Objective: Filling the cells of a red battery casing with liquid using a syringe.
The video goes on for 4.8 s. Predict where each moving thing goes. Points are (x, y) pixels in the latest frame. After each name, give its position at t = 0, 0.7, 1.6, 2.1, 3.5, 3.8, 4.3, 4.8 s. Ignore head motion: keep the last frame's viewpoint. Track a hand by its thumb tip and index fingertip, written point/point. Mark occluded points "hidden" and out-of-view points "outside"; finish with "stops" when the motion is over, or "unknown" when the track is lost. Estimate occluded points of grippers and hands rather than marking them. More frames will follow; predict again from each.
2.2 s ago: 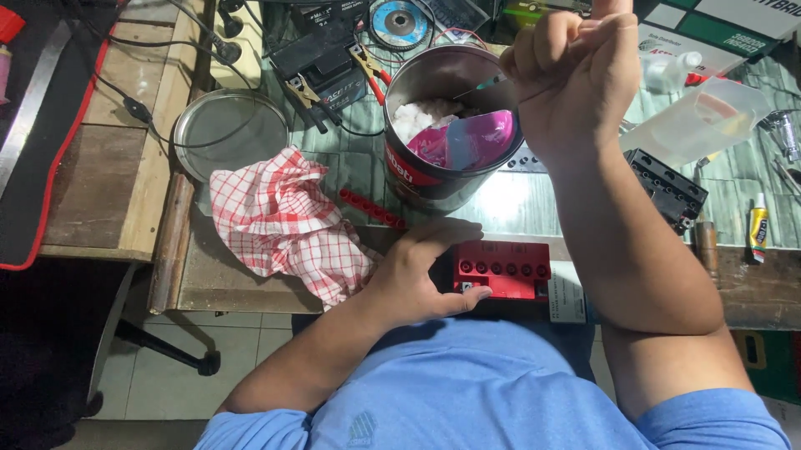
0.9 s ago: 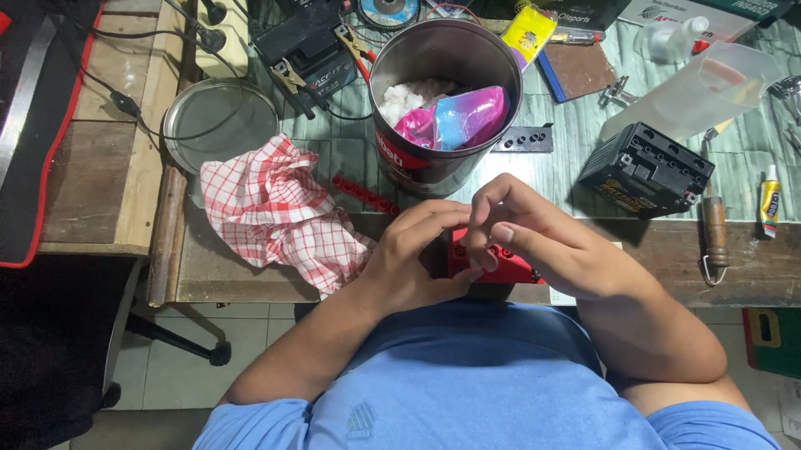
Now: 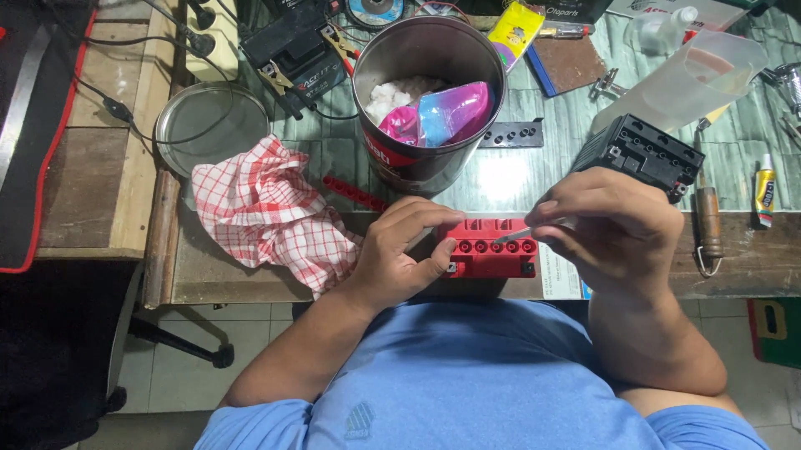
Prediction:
thin clear syringe with needle: (519, 234) (486, 235) (500, 235) (498, 235) (509, 227) (516, 223) stops
left hand: (457, 243)/(461, 219) (461, 228)/(479, 218) (494, 242)/(507, 237) (492, 246)/(499, 238) (494, 255)/(490, 239) (493, 254)/(491, 239) stops
right hand: (530, 233)/(536, 217) (494, 246)/(486, 240) (510, 241)/(498, 233) (508, 245)/(505, 229) (514, 221)/(568, 198) (525, 221)/(589, 191) (537, 207)/(551, 193) (528, 243)/(549, 193)

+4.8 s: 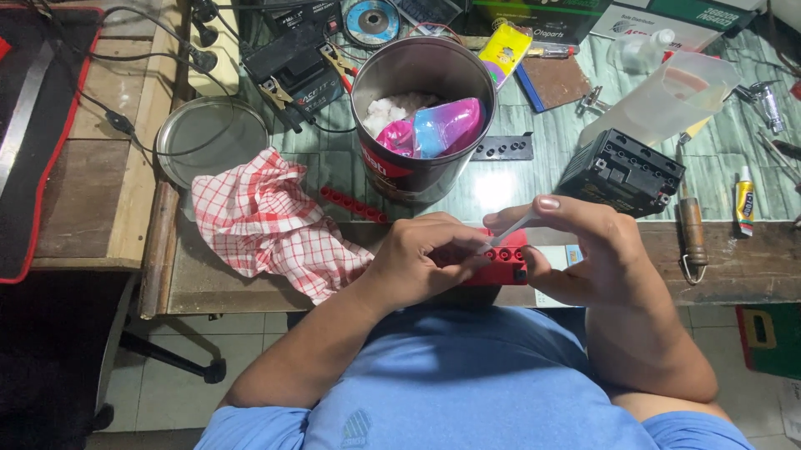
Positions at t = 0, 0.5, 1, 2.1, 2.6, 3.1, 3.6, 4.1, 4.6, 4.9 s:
thin clear syringe with needle: (511, 230) (513, 228) (623, 114) (495, 46) (512, 56) (526, 227) (513, 235) (497, 239) stops
left hand: (484, 261)/(486, 240) (485, 277)/(484, 202) (484, 294)/(476, 203) (480, 290)/(472, 214) (482, 290)/(474, 218) (483, 287)/(474, 214) (486, 288)/(476, 217) (483, 291)/(475, 217) (491, 276)/(490, 229) (488, 257)/(491, 247)
right hand: (521, 250)/(538, 201) (497, 249)/(554, 194) (621, 116)/outside (516, 33)/(562, 10) (548, 42)/(582, 35) (556, 215)/(576, 200) (531, 230)/(548, 214) (503, 251)/(507, 227) (500, 254)/(495, 237) (505, 257)/(505, 237)

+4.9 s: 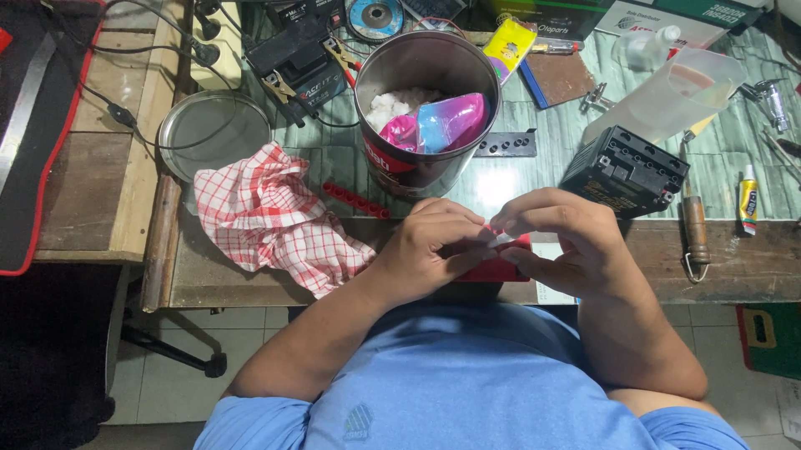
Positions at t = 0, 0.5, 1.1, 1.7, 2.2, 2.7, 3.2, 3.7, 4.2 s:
thin clear syringe with needle: (498, 240) (495, 238) (497, 238) (515, 228) (497, 233) (495, 232) (494, 232) (503, 238) (506, 234)
left hand: (489, 253)/(492, 242) (493, 256)/(499, 234) (484, 252)/(489, 249) (490, 256)/(495, 239) (485, 248)/(489, 250) (488, 251)/(496, 245) (502, 251)/(509, 231) (495, 253)/(504, 236) (495, 254)/(499, 241)
right hand: (507, 253)/(507, 232) (510, 237)/(506, 233) (505, 237)/(524, 226) (542, 219)/(590, 208) (492, 246)/(506, 208) (500, 239)/(503, 217) (501, 240)/(504, 222) (511, 241)/(540, 229) (517, 232)/(561, 222)

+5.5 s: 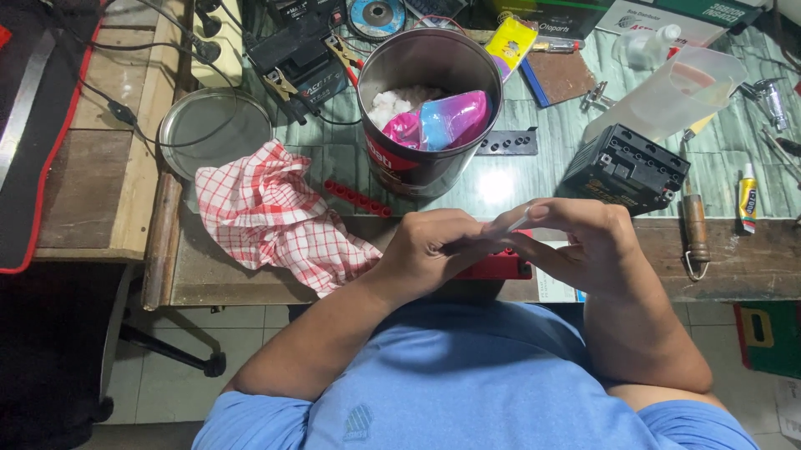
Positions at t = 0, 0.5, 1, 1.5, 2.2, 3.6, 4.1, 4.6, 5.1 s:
thin clear syringe with needle: (507, 230) (511, 229) (514, 226) (516, 225) (520, 227) (514, 226) (510, 232) (511, 231) (530, 224)
left hand: (498, 235)/(502, 241) (494, 253)/(501, 235) (494, 251)/(500, 234) (494, 252)/(499, 234) (495, 253)/(497, 234) (496, 251)/(491, 236) (490, 245)/(489, 237) (493, 250)/(493, 236) (497, 264)/(494, 228)
right hand: (507, 245)/(529, 211) (525, 239)/(557, 205) (533, 219)/(594, 201) (540, 213)/(602, 203) (546, 245)/(570, 201) (501, 254)/(542, 182) (501, 252)/(542, 199) (502, 249)/(533, 199) (524, 246)/(585, 181)

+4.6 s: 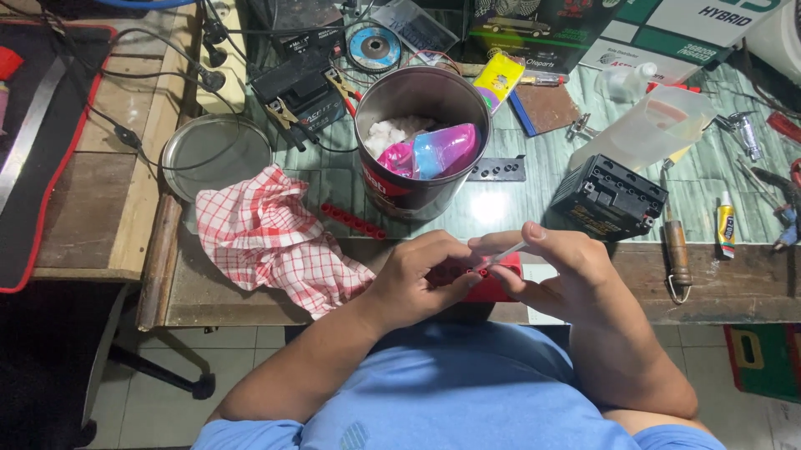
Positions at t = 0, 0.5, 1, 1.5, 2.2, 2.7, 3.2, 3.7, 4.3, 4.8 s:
thin clear syringe with needle: (498, 257) (515, 251) (554, 65) (506, 80) (491, 95) (564, 82) (518, 259) (498, 259) (499, 261) (490, 264)
left hand: (481, 275)/(482, 261) (485, 289)/(482, 254) (467, 274)/(458, 243) (461, 272)/(460, 253) (459, 270)/(456, 248) (437, 258)/(454, 239) (446, 268)/(467, 242) stops
right hand: (490, 274)/(516, 230) (510, 272)/(563, 214) (561, 51)/outside (508, 71)/(584, 37) (519, 85)/(533, 67) (615, 63)/(648, 52) (518, 251)/(547, 235) (497, 262)/(503, 249) (500, 268)/(500, 254) (499, 273)/(495, 246)

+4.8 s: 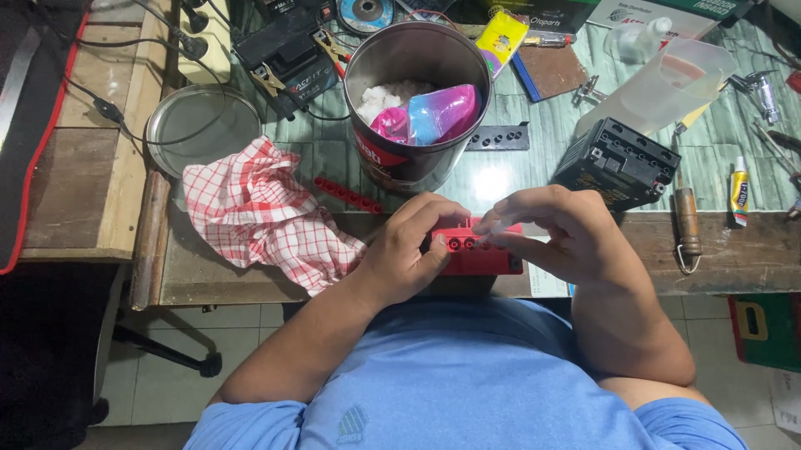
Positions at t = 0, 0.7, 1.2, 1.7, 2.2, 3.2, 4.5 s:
left hand: (446, 236)/(468, 215) (448, 235)/(466, 214) (448, 235)/(466, 214) (447, 235)/(467, 214) (447, 235)/(468, 215) (448, 238)/(468, 215) (477, 247)/(484, 241)

